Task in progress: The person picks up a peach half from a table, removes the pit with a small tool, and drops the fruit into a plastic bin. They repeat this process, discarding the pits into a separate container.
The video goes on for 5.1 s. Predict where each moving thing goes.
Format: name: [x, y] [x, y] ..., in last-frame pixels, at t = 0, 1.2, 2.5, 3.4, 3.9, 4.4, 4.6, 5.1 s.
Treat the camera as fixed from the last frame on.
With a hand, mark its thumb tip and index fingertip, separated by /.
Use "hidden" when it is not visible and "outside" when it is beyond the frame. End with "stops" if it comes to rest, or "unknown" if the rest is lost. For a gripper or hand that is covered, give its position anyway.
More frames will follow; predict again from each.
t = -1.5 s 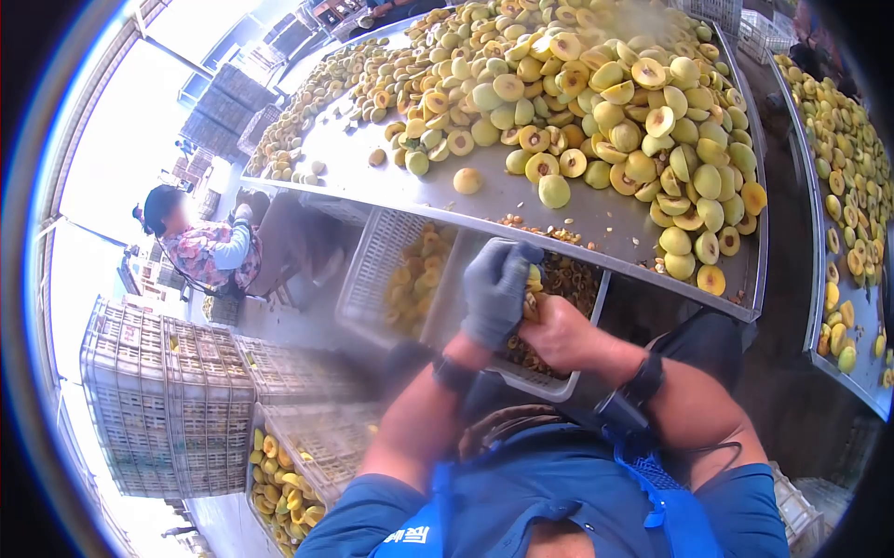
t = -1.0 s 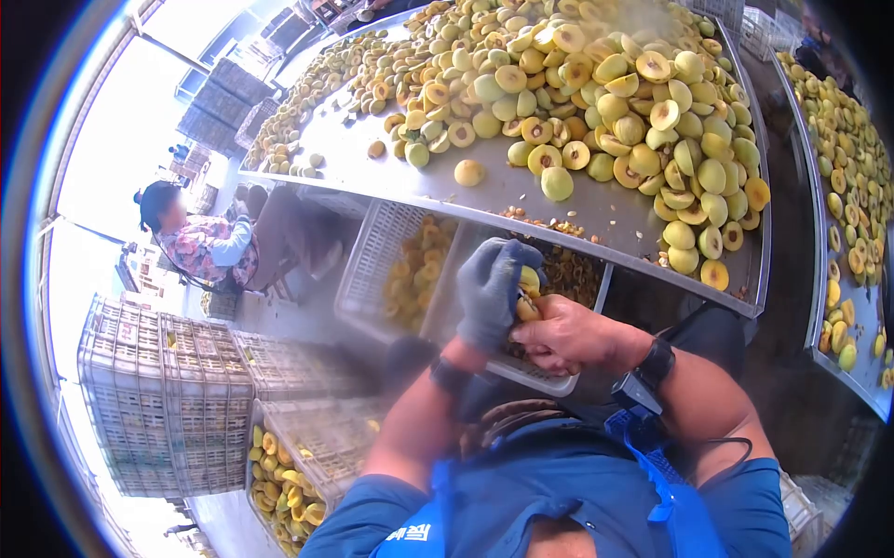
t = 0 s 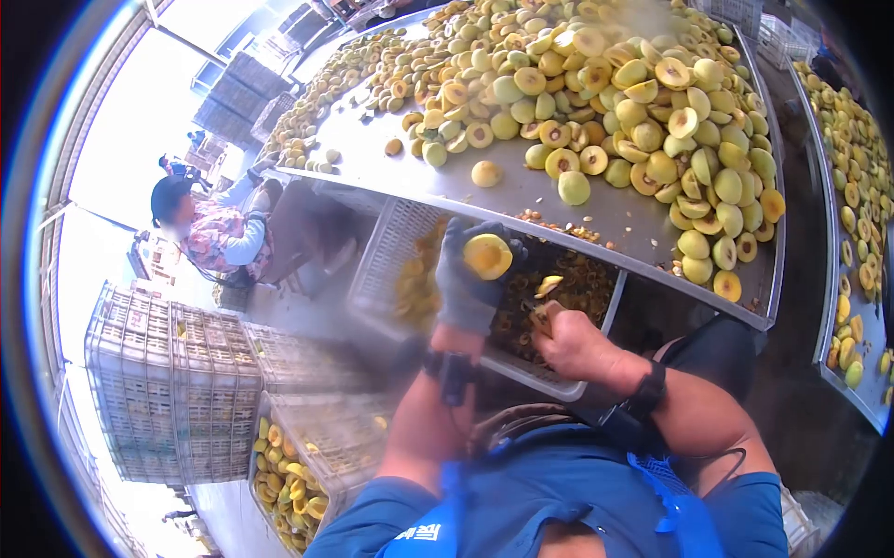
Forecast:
small wooden-handled pitting knife: [541, 317] [581, 251] [568, 274] stops
pale yellow peach half: [486, 174] [557, 225] [546, 255] [533, 258] [555, 253] [547, 249] [555, 248] [556, 250]
left hand: [465, 226]/[496, 228] [541, 218]/[559, 202] [540, 265]/[540, 226] [529, 259]/[527, 240] [551, 262]/[533, 244] [547, 259]/[529, 227] [554, 262]/[535, 227] [554, 267]/[536, 234]
right hand: [536, 330]/[542, 317] [572, 270]/[563, 263] [557, 296]/[546, 292] [560, 299]/[565, 291] [560, 291]/[563, 280] [568, 286]/[577, 273] [557, 290]/[558, 276] [552, 288]/[553, 281]

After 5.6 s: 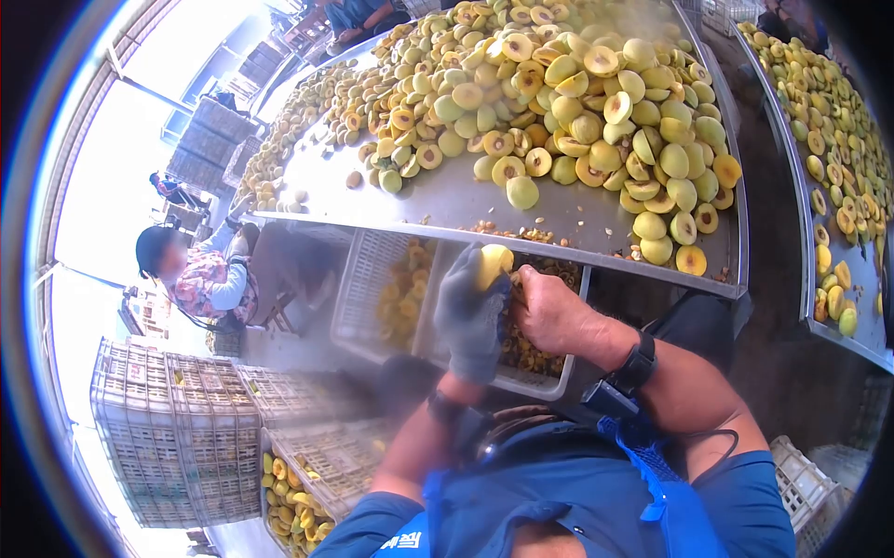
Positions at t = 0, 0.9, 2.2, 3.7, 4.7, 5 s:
small wooden-handled pitting knife: [515, 283] [509, 297] [499, 324] [538, 256] [518, 282] [519, 286]
pale yellow peach half: [493, 264] [494, 270] [459, 282] hidden hidden hidden
green-skinned peach half: [522, 193] [522, 193] [522, 193] [512, 237] [506, 262] [505, 263]
left hand: [506, 283]/[481, 253] [493, 280]/[478, 250] [467, 265]/[458, 258] [496, 236]/[516, 202] [490, 240]/[505, 237] [491, 241]/[505, 238]
right hand: [507, 299]/[514, 286] [495, 309]/[486, 305] [494, 344]/[503, 335] [524, 270]/[517, 262] [514, 305]/[508, 291] [514, 303]/[513, 285]

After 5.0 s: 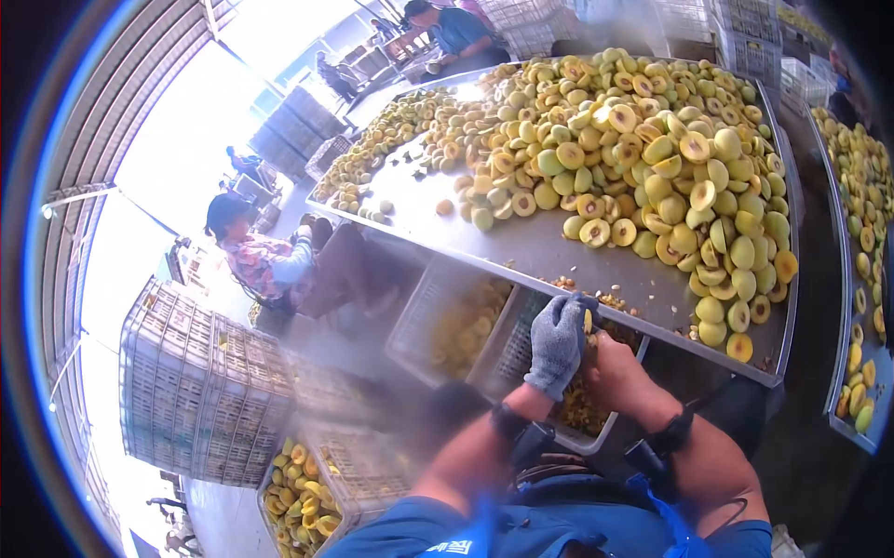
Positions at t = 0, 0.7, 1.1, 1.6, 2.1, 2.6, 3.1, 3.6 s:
small wooden-handled pitting knife: [592, 345] [584, 350] [584, 350] [588, 361] [616, 316] [609, 331] [619, 313] [601, 341]
green-skinned peach half: [587, 322] [579, 328] [578, 328] [565, 349] [597, 368] [585, 331] [583, 329] [578, 328]
left hand: [578, 300]/[590, 300] [567, 308]/[578, 308] [562, 320]/[570, 308] [557, 336]/[574, 323] [585, 350]/[596, 340] [566, 328]/[569, 306] [569, 329]/[580, 310] [578, 334]/[573, 307]
right hand: [585, 359]/[586, 343] [573, 364]/[577, 357] [572, 366]/[576, 355] [575, 383]/[586, 386] [596, 328]/[605, 328] [592, 338]/[598, 331] [601, 326]/[603, 317] [599, 356]/[602, 346]

